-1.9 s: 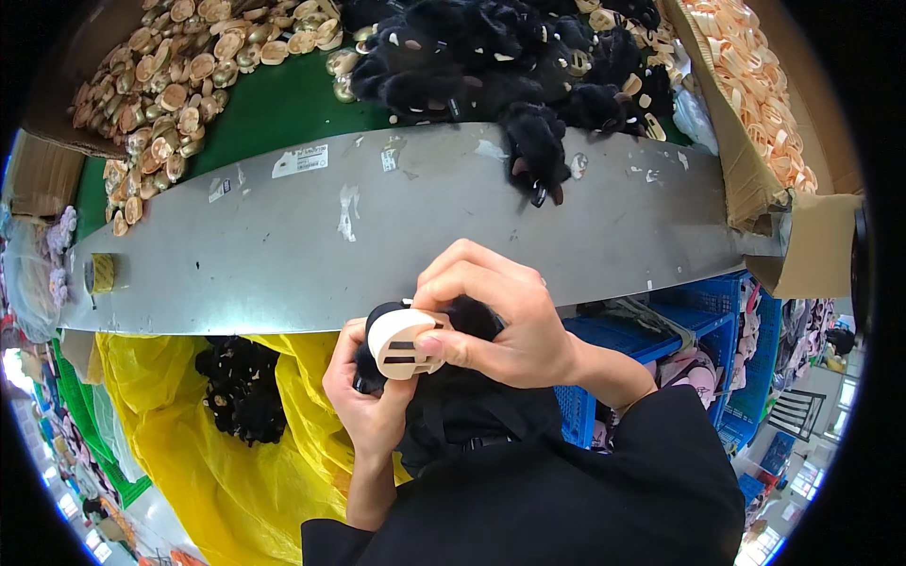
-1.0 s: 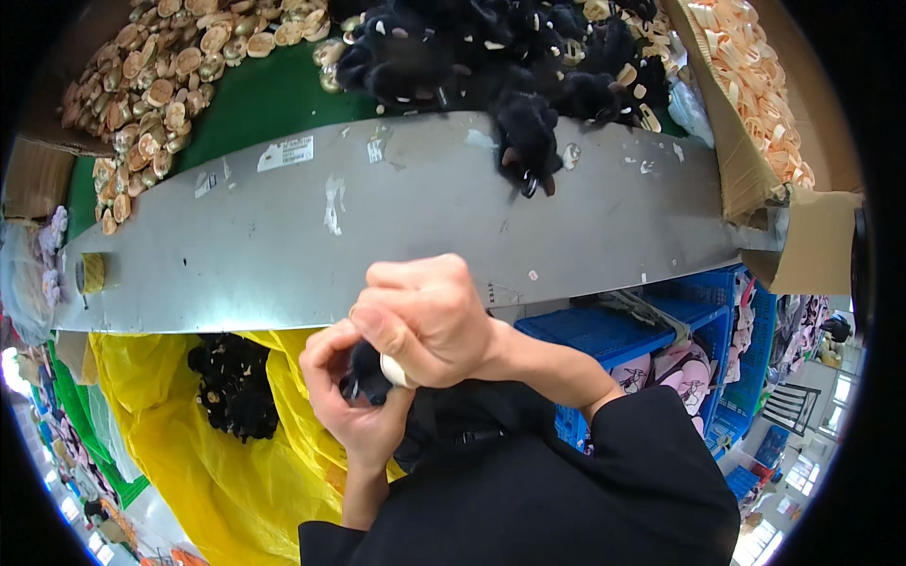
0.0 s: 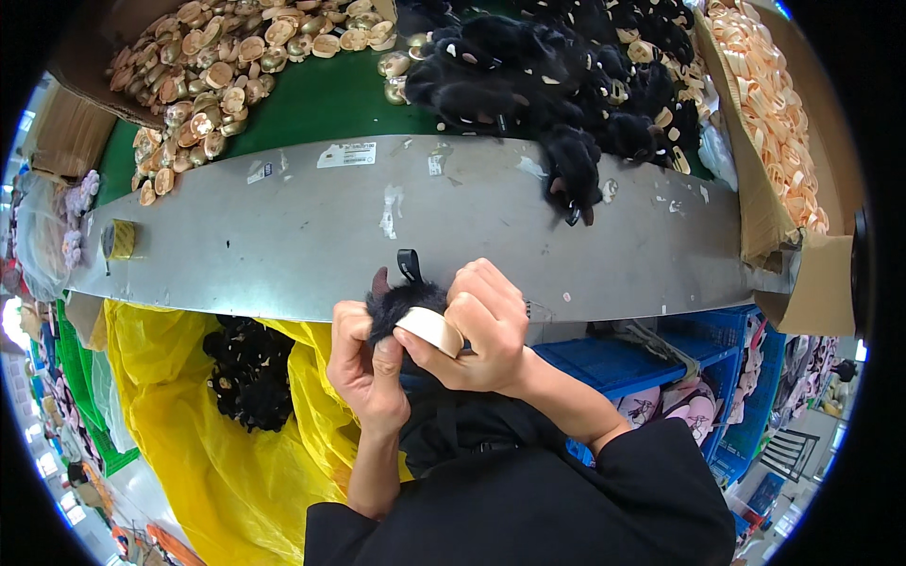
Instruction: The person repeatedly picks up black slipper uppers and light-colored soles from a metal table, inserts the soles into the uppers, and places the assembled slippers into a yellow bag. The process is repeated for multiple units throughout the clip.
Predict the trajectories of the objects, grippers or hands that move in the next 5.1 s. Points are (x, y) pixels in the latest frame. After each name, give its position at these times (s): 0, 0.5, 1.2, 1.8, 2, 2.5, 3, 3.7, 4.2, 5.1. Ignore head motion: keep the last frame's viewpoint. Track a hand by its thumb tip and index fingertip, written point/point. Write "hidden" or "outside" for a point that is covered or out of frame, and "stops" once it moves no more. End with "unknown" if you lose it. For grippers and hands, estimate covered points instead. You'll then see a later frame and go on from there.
black plush toy: (401, 308) (407, 314) (393, 322) (319, 346) (322, 352) (238, 407) hidden hidden hidden hidden
black plush toy: (467, 98) (467, 98) (467, 98) (467, 98) (467, 98) (467, 98) (463, 99) (458, 99) (444, 197) (446, 214)
gold domed plastic piece: (396, 91) (396, 91) (396, 91) (396, 91) (396, 91) (393, 88) (387, 60) (476, 132) (540, 198) hidden
left hand: (399, 331)/(393, 333) (424, 329)/(405, 334) (415, 350)/(394, 358) (307, 360)/(303, 357) (329, 350)/(304, 326) (224, 395)/(223, 372) (223, 413)/(215, 388) (275, 360)/(268, 364) (426, 331)/(408, 287) (415, 336)/(410, 294)
right hand: (406, 327)/(455, 326) (431, 290)/(416, 289) (406, 254)/(412, 271) (355, 343)/(351, 318) (358, 358)/(352, 342) (398, 97)/(392, 73) (395, 46)/(377, 44) (498, 121)/(503, 105) (518, 134)/(517, 149) (489, 240)/(491, 225)

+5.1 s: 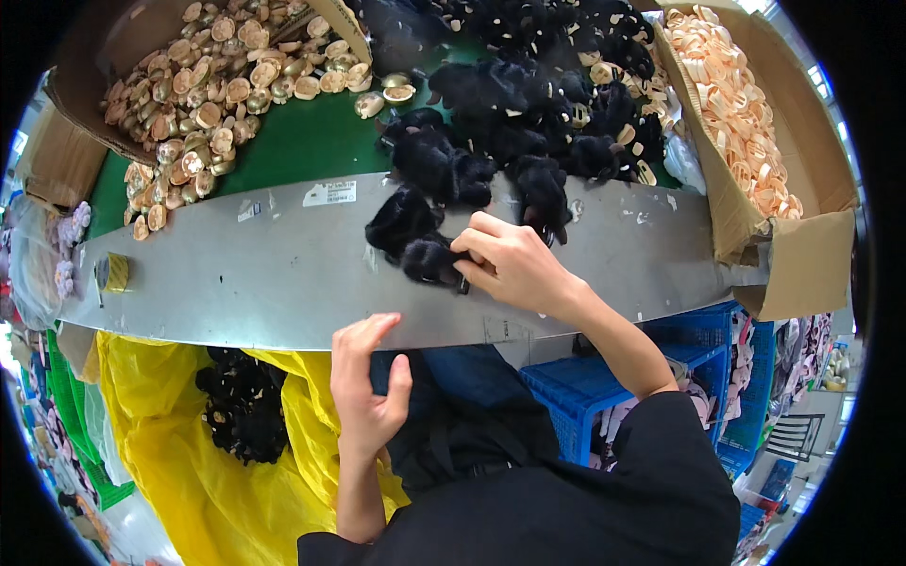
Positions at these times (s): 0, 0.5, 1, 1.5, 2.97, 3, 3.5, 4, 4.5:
black plush toy: (420, 245) (397, 369) (384, 365) (382, 382) (396, 390) (399, 387) (395, 379) (370, 369) (368, 372)
gold domed plastic piece: hidden hidden hidden hidden hidden hidden hidden (471, 349) (450, 363)
left hand: (399, 358)/(392, 319) (402, 354)/(380, 345) (357, 374)/(335, 339) (369, 386)/(354, 355) (381, 400)/(377, 348) (386, 402)/(378, 348) (414, 395)/(394, 353) (382, 360)/(349, 339) (362, 364)/(323, 330)
right hand: (462, 266)/(463, 252) (420, 369)/(419, 333) (423, 351)/(441, 355) (410, 382)/(398, 364) (417, 366)/(428, 366) (420, 365)/(432, 364) (415, 354)/(429, 350) (475, 302)/(433, 305) (428, 369)/(421, 339)

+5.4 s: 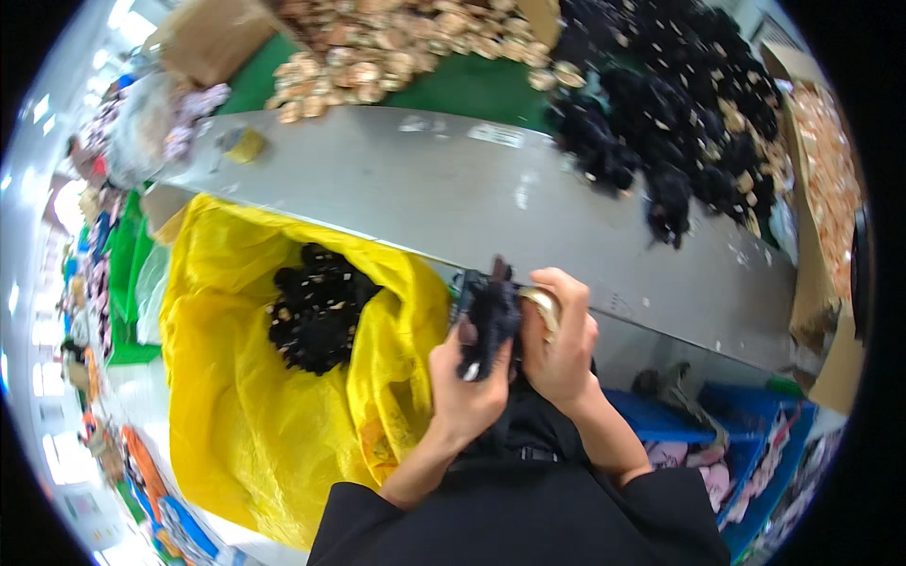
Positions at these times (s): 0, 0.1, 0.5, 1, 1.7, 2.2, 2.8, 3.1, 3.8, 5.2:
black plush toy: (490, 320) (474, 330) (447, 359) (565, 354) (585, 292) (598, 266) (592, 278) (593, 284) (595, 309) (593, 336)
gold domed plastic piece: (539, 311) (515, 324) (482, 364) (615, 343) (617, 282) (631, 278) (621, 285) (619, 297) (610, 328) (602, 364)
left hand: (507, 336)/(500, 323) (489, 347)/(484, 334) (462, 357)/(476, 340) (562, 354)/(578, 335) (588, 318)/(586, 302) (601, 270)/(599, 265) (597, 281)/(587, 289) (605, 286)/(590, 280) (596, 327)/(595, 303) (586, 357)/(593, 328)
right hand: (521, 302)/(538, 274) (499, 339)/(512, 291) (444, 389)/(463, 326) (579, 342)/(604, 318) (607, 272)/(608, 263) (629, 267)/(630, 255) (608, 272)/(622, 264) (619, 270)/(625, 259) (632, 343)/(592, 297) (617, 386)/(589, 320)

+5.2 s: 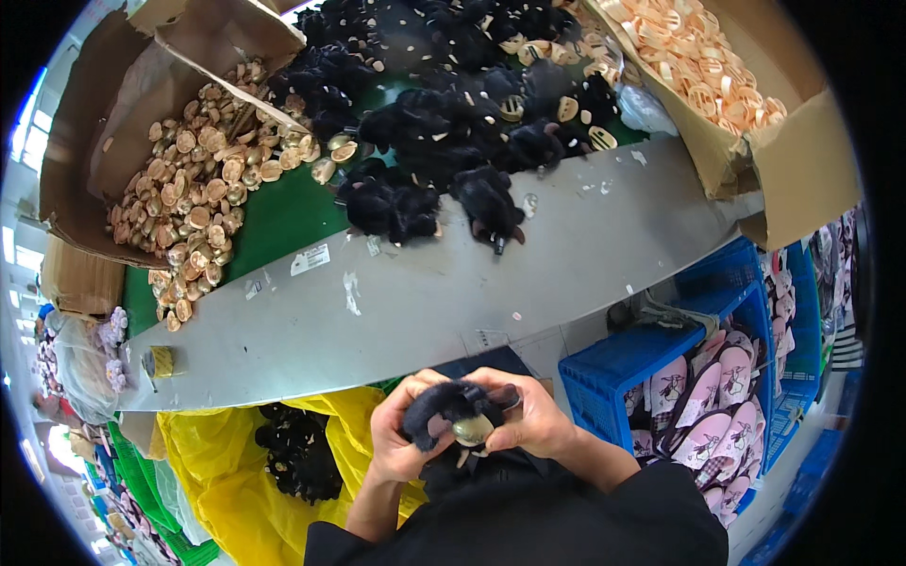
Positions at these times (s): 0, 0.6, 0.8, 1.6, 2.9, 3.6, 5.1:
black plush toy: (450, 410) (467, 339) (469, 362) (440, 483) (466, 418) (441, 383) (483, 308)
gold domed plastic piece: (473, 427) (476, 359) hidden hidden hidden hidden hidden
left hand: (454, 430)/(445, 405) (456, 347)/(452, 334) (465, 372)/(450, 346) (441, 484)/(422, 465) (451, 426)/(421, 413) (453, 384)/(396, 356) (486, 323)/(470, 294)
right hand: (486, 447)/(450, 389) (480, 376)/(476, 340) (474, 385)/(482, 354) (458, 491)/(457, 484) (465, 429)/(481, 413) (453, 426)/(460, 397) (588, 192)/(581, 144)

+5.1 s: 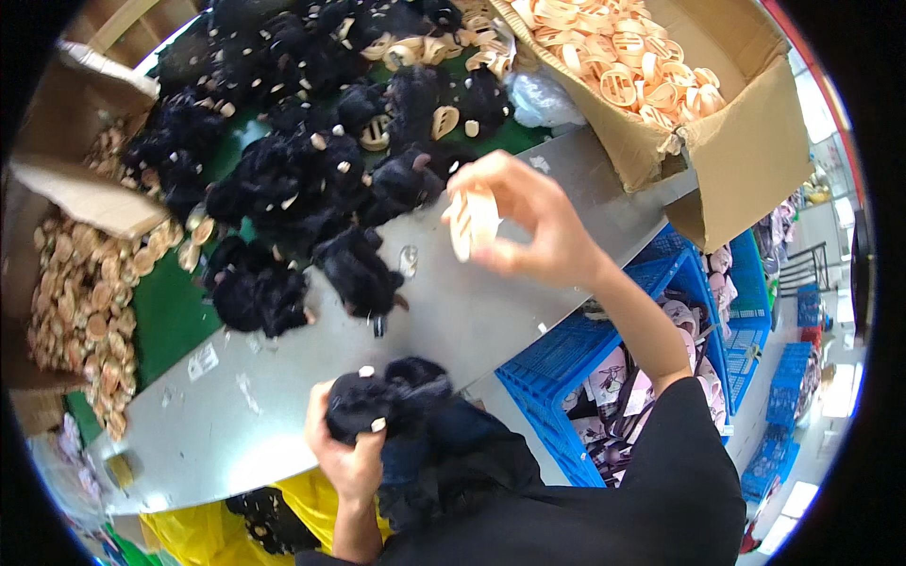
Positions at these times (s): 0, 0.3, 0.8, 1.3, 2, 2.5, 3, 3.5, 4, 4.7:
black plush toy: (375, 400) (445, 464) (358, 550) (297, 479) (290, 448) (319, 401) (325, 388) (334, 423) (298, 449) (340, 422)
cream slotted plastic cap: (471, 221) (395, 495) (376, 563) (318, 489) (319, 463) hidden hidden hidden (325, 457) (369, 432)
left hand: (381, 418)/(358, 385) (413, 476)/(380, 449) (392, 514)/(354, 519) (296, 465)/(269, 457) (312, 457)/(305, 469) (339, 407)/(335, 418) (349, 399)/(343, 409) (353, 426)/(348, 435) (266, 461)/(301, 460) (361, 442)/(350, 448)
right hand: (471, 254)/(457, 189) (417, 522)/(409, 491) outside/(340, 553) (300, 498)/(322, 467) (294, 453)/(327, 454) (332, 393)/(320, 384) (332, 379)/(324, 366) (325, 384)/(350, 401) (320, 416)/(319, 406) (345, 426)/(370, 412)

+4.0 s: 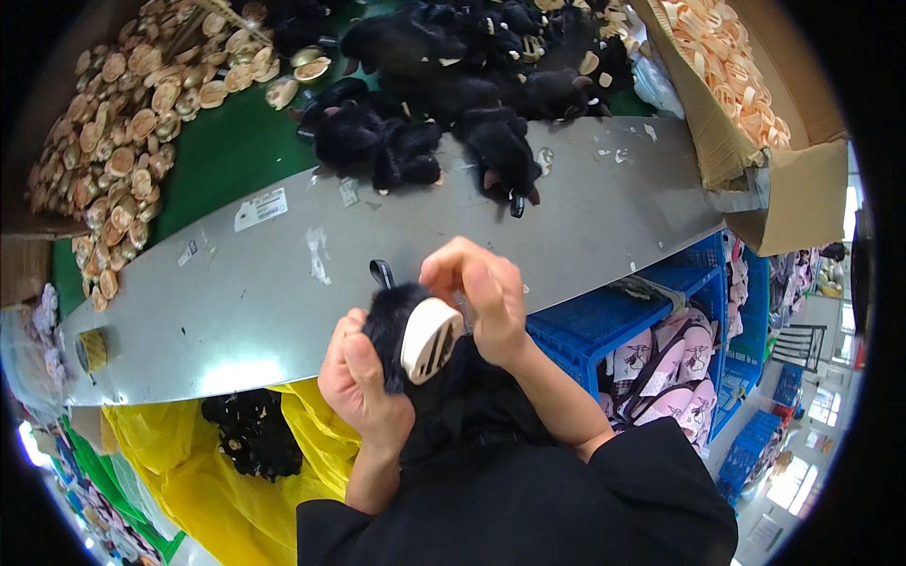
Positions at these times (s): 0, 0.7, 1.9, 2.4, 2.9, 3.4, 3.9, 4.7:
black plush toy: (395, 325) (466, 294) hidden hidden hidden hidden hidden hidden
cream slotted plastic cap: (432, 340) (497, 312) hidden hidden hidden hidden hidden hidden
bunch of gold domed plastic pieces: hidden hidden (124, 228) (124, 228) (124, 228) (124, 228) (135, 205) (222, 163)
left hand: (351, 335)/(384, 345) (478, 326)/(460, 333) (218, 500)/(199, 497) unknown
right hand: (447, 281)/(426, 278) (492, 291)/(501, 289) (294, 455)/(275, 440) (376, 274)/(370, 282) (412, 241)/(410, 246) (496, 265)/(492, 265) (484, 283)/(482, 283) (471, 274)/(471, 278)

